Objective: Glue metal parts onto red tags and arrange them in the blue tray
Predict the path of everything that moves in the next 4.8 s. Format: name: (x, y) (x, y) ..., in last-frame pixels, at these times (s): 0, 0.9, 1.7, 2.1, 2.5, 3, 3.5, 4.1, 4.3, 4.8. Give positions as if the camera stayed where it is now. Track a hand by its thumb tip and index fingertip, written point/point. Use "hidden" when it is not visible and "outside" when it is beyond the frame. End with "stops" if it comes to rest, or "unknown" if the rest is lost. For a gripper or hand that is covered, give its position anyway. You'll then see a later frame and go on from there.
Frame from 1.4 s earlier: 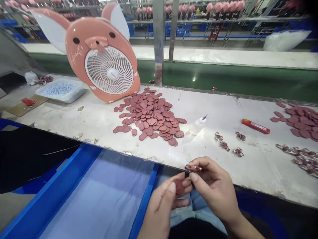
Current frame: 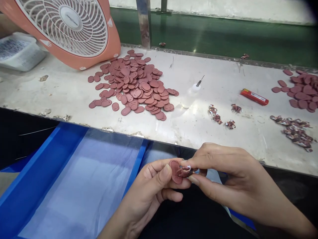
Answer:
red oval tag: (175, 172) (177, 170) (181, 171) (181, 166) (179, 152) (163, 127) (147, 132) (140, 156) (141, 161) (140, 157)
shiny metal clasp with red strap: (185, 171) (184, 176) (190, 190) (189, 179) (184, 160) (169, 128) (150, 129) (146, 159) (144, 165) (144, 164)
shiny metal clasp with red strap: (162, 44) (162, 44) (162, 44) (162, 44) (162, 44) (162, 44) (221, 42) (214, 77) stops
left hand: (173, 164)/(185, 171) (176, 165)/(184, 164) (183, 171)/(190, 166) (184, 165)/(188, 161) (181, 147)/(185, 148) (164, 123)/(165, 120) (142, 127)/(148, 122) (135, 154)/(146, 150) (136, 158)/(149, 153) (131, 151)/(148, 145)
right hand: (196, 172)/(179, 167) (194, 179)/(185, 181) (200, 201)/(183, 183) (202, 176)/(191, 186) (197, 160)/(186, 164) (236, 21)/(236, 25) (222, 46)/(222, 53) (154, 165)/(138, 149) (154, 168)/(136, 156) (149, 166)/(137, 162)

